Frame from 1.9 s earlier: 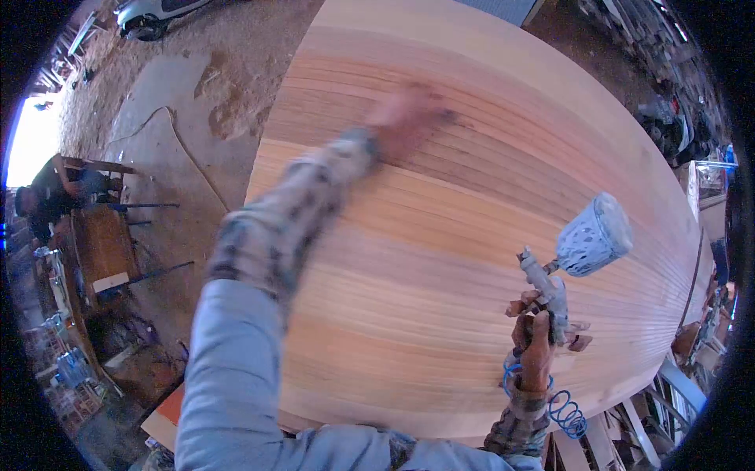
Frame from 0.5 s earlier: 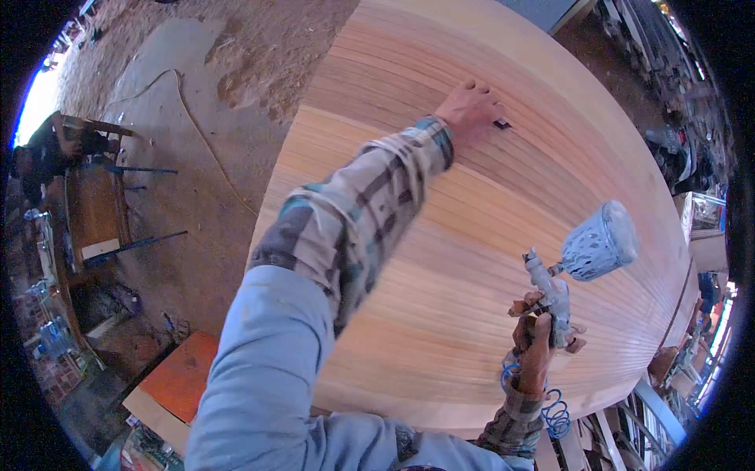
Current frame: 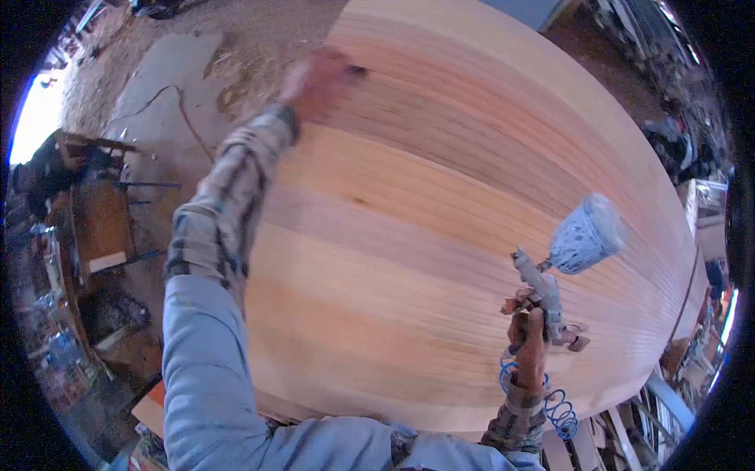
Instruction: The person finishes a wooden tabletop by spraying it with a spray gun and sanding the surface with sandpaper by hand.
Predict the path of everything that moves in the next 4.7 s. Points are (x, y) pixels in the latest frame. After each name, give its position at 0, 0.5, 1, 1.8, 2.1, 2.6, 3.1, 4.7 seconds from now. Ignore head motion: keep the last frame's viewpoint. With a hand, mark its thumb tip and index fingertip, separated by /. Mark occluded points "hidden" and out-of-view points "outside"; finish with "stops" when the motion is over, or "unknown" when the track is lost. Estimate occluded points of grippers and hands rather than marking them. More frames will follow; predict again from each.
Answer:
spray gun with paint cup: (546, 283) (546, 283) (544, 284) (557, 304) (563, 310) (557, 312) (549, 309) (526, 417)
folded maroon sandpaper: (355, 72) (329, 67) (531, 93) (575, 168) (511, 140) (579, 181) (312, 63) (507, 345)
left hand: (340, 70)/(347, 65) (315, 65)/(325, 54) (522, 94)/(527, 85) (573, 175)/(572, 173) (495, 148)/(512, 135) (575, 182)/(577, 177) (292, 74)/(302, 59) (508, 353)/(505, 340)
right hand: (535, 307)/(520, 300) (534, 307)/(522, 296) (531, 307)/(518, 294) (539, 325)/(529, 311) (548, 328)/(535, 316) (545, 330)/(526, 319) (537, 331)/(522, 319) (500, 432)/(504, 423)

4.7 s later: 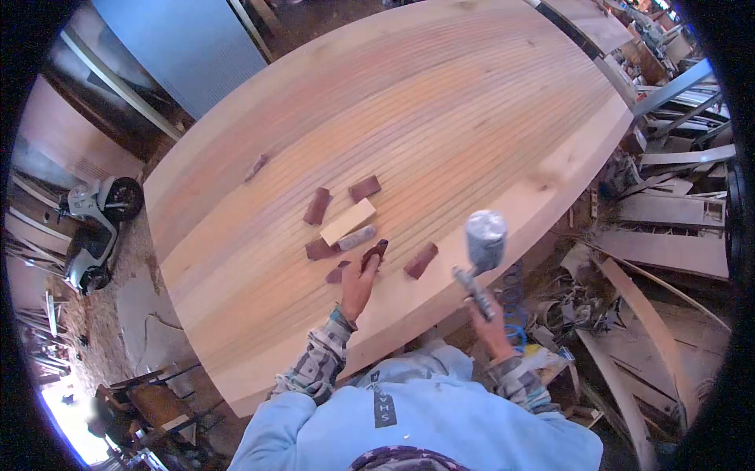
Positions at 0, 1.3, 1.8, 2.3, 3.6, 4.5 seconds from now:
spray gun with paint cup: (478, 273) (589, 155) (528, 135) (571, 110) (551, 99) (558, 100)
folded maroon sandpaper: (374, 253) (447, 222) (455, 147) (487, 84) (480, 95) (406, 128)
left hand: (374, 257)/(376, 252) (460, 224)/(453, 223) (456, 148)/(452, 146) (481, 89)/(479, 87) (468, 105)/(470, 100) (407, 131)/(407, 127)
right hand: (466, 302)/(468, 293) (580, 162)/(574, 168) (536, 151)/(526, 151) (572, 116)/(567, 123) (558, 109)/(555, 118) (563, 109)/(559, 117)

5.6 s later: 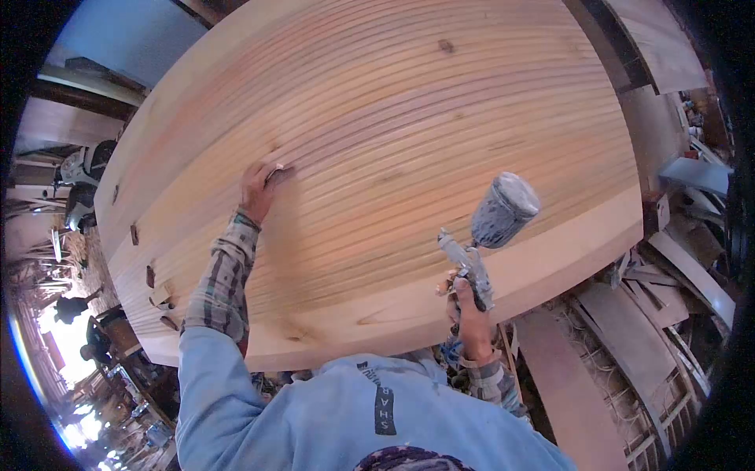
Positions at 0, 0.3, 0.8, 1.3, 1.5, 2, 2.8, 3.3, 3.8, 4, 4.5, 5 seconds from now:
spray gun with paint cup: (473, 253) (474, 260) (464, 250) (429, 266) (446, 235) (416, 196) (399, 90) (421, 100) (414, 115) (431, 117) (423, 113) (396, 87)
folded maroon sandpaper: (278, 172) (464, 97) (291, 170) (230, 184) (282, 118) (254, 135) (252, 85) (346, 26) (351, 31) (382, 22) (322, 44) (209, 115)
left hand: (290, 170)/(286, 165) (463, 102)/(458, 97) (286, 180)/(287, 173) (229, 188)/(228, 181) (287, 123)/(283, 117) (256, 137)/(258, 128) (263, 84)/(264, 81) (325, 28)/(337, 23) (339, 27)/(340, 27) (365, 19)/(369, 16) (311, 41)/(315, 39) (208, 122)/(208, 112)
right hand: (458, 278)/(450, 275) (458, 282)/(451, 278) (451, 275)/(444, 272) (417, 294)/(410, 292) (438, 263)/(427, 264) (416, 217)/(410, 226) (395, 111)/(388, 122) (415, 120)/(408, 132) (408, 134)/(401, 143) (424, 136)/(417, 146) (420, 132)/(409, 146) (398, 106)/(394, 119)

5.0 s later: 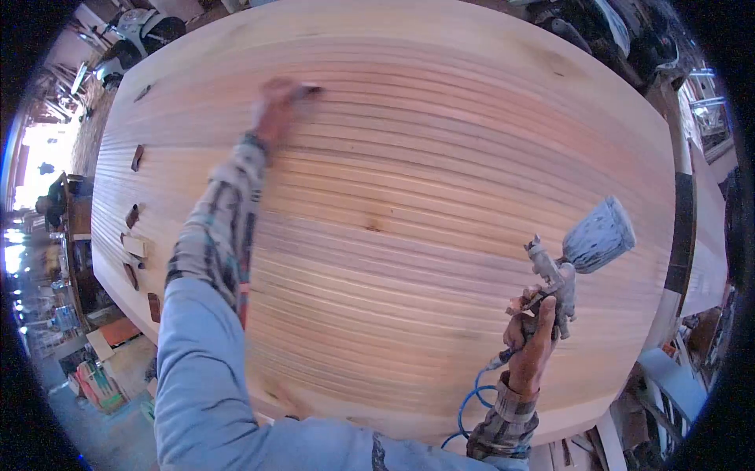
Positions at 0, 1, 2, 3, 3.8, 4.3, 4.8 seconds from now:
spray gun with paint cup: (559, 271) (527, 260) (531, 256) (556, 283) (557, 271) (596, 297) (648, 185)
folded maroon sandpaper: (309, 91) (387, 50) (337, 33) (539, 115) (559, 119) (609, 170) (564, 178)
left hand: (304, 98)/(310, 86) (378, 43)/(380, 42) (337, 46)/(340, 36) (534, 113)/(534, 112) (565, 128)/(557, 118) (603, 169)/(607, 164) (560, 177)/(572, 170)
right hand: (551, 296)/(531, 294) (521, 282)/(504, 283) (523, 285)/(509, 285) (547, 301)/(523, 294) (556, 290)/(532, 280) (588, 307)/(575, 297) (636, 178)/(629, 177)

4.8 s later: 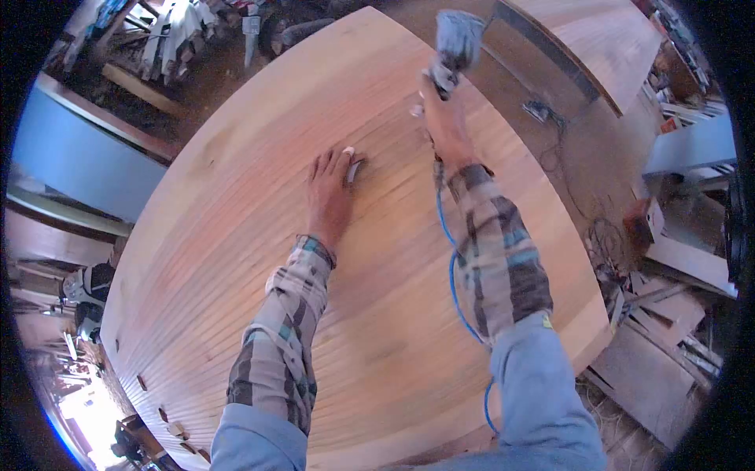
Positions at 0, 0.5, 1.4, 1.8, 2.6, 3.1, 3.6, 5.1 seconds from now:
spray gun with paint cup: (448, 68) (546, 218) (390, 465) (222, 451) (440, 178) (166, 333) outside outside
folded maroon sandpaper: (354, 170) (355, 205) (372, 420) (224, 403) (223, 406) (224, 406) (224, 407) (202, 430)
left hand: (350, 173)/(355, 154) (357, 206)/(354, 185) (373, 418)/(379, 409) (230, 406)/(219, 395) (226, 404)/(210, 392) (225, 407)/(208, 394) (229, 411)/(218, 401) (204, 435)/(206, 429)
right hand: (422, 81)/(424, 85) (517, 237)/(503, 247) outside (228, 465)/(237, 460) (390, 181)/(413, 178) (174, 354)/(188, 352) outside outside

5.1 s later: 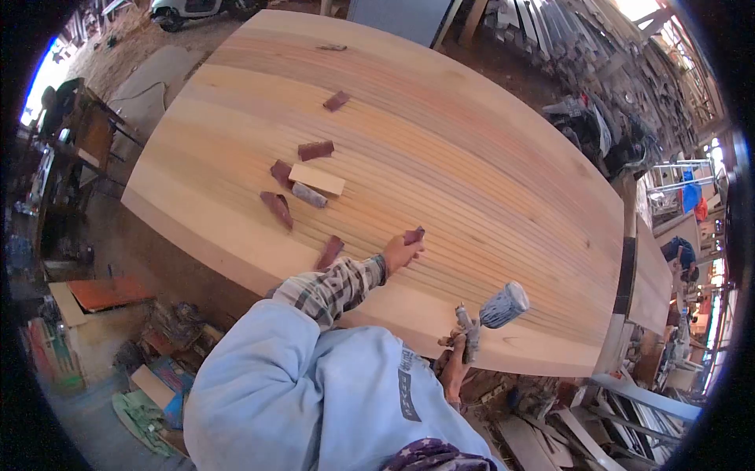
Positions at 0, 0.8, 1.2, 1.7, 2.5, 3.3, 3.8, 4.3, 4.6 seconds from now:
spray gun with paint cup: (477, 326) (455, 266) (449, 223) (442, 231) (437, 226) (444, 238) (494, 353) (410, 396) (407, 417)
folded maroon sandpaper: (414, 235) (355, 165) (402, 110) (395, 108) (354, 95) (322, 88) (378, 274) (385, 342) (382, 371)
left hand: (423, 242)/(422, 239) (352, 165)/(364, 154) (398, 111)/(403, 107) (387, 105)/(394, 106) (351, 89)/(355, 87) (322, 91)/(323, 88) (375, 275)/(380, 268) (390, 351)/(388, 350) (387, 376)/(386, 375)
right hand: (461, 337)/(457, 332) (443, 276)/(438, 277) (436, 232)/(433, 236) (428, 241)/(426, 243) (426, 235)/(423, 240) (431, 250)/(429, 251) (476, 354)/(474, 352) (398, 415)/(398, 408) (394, 433)/(394, 425)

